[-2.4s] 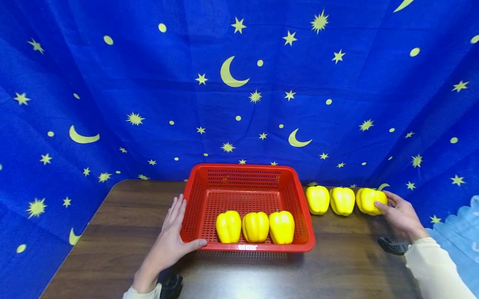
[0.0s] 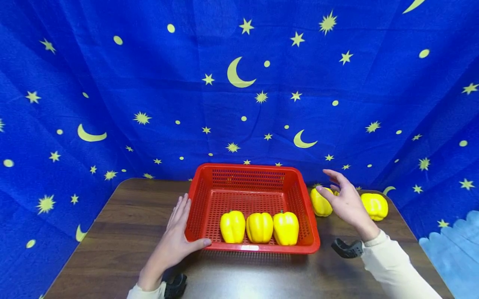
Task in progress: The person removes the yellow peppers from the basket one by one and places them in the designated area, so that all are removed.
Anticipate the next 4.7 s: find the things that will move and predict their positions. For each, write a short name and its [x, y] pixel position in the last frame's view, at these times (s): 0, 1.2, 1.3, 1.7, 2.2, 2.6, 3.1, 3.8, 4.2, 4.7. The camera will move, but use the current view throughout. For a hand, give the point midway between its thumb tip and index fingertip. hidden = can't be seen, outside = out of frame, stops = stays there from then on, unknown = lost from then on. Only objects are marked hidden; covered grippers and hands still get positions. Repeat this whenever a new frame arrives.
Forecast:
yellow bell pepper: [233, 227] [233, 227] [233, 227] [233, 227] [233, 226] [233, 226] [230, 221] [240, 211] [249, 209] [262, 209]
right hand: [320, 178] [254, 188] [250, 189] [235, 202] [232, 214] [231, 220] [230, 214] [240, 203] [251, 202] [264, 202]

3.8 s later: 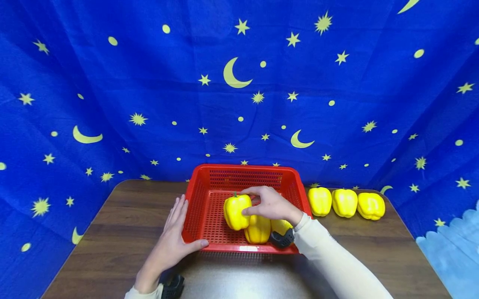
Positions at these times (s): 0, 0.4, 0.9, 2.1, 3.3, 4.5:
yellow bell pepper: [237, 212] [246, 209] [259, 209] [299, 207] [329, 214] [328, 230]
right hand: [238, 204] [248, 202] [262, 203] [304, 201] [337, 205] [334, 221]

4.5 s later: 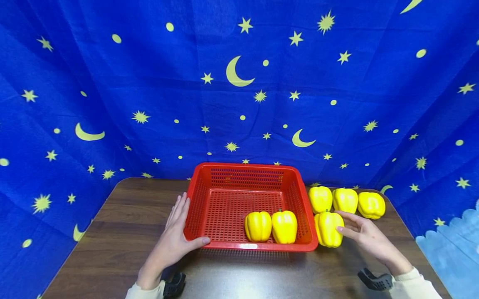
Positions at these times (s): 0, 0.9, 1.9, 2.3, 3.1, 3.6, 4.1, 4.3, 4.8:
right hand: [334, 220] [333, 224] [329, 220] [327, 221] [319, 205] [291, 198] [269, 196] [263, 195] [255, 201]

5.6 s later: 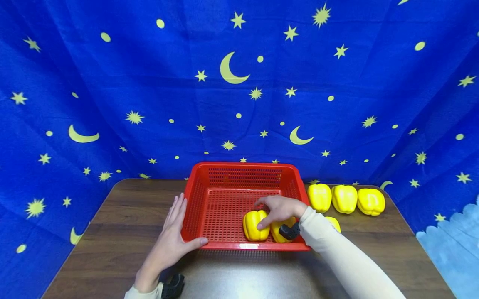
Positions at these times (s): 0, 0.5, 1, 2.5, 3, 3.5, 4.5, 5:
yellow bell pepper: [256, 225] [254, 225] [252, 224] [263, 209] [280, 205] [294, 209] [327, 214] [339, 218]
right hand: [255, 217] [253, 219] [251, 219] [263, 203] [282, 199] [298, 201] [332, 205] [345, 210]

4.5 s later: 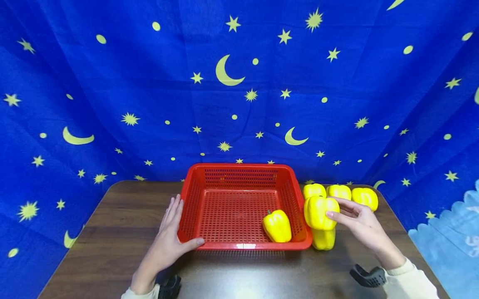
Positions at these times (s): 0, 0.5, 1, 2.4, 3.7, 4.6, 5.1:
yellow bell pepper: [322, 213] [332, 217] [343, 219] [351, 228] [346, 231] [348, 227] [348, 227]
right hand: [327, 204] [340, 209] [352, 213] [360, 222] [355, 224] [353, 207] [333, 198]

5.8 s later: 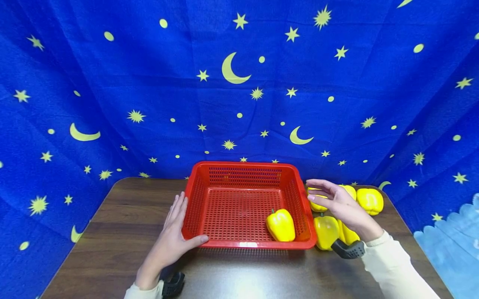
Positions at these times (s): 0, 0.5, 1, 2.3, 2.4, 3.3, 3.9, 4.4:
yellow bell pepper: [281, 225] [281, 225] [281, 225] [276, 225] [274, 223] [284, 212] [306, 212] [320, 213]
right hand: [306, 190] [281, 186] [269, 199] [270, 218] [269, 216] [284, 201] [308, 198] [324, 200]

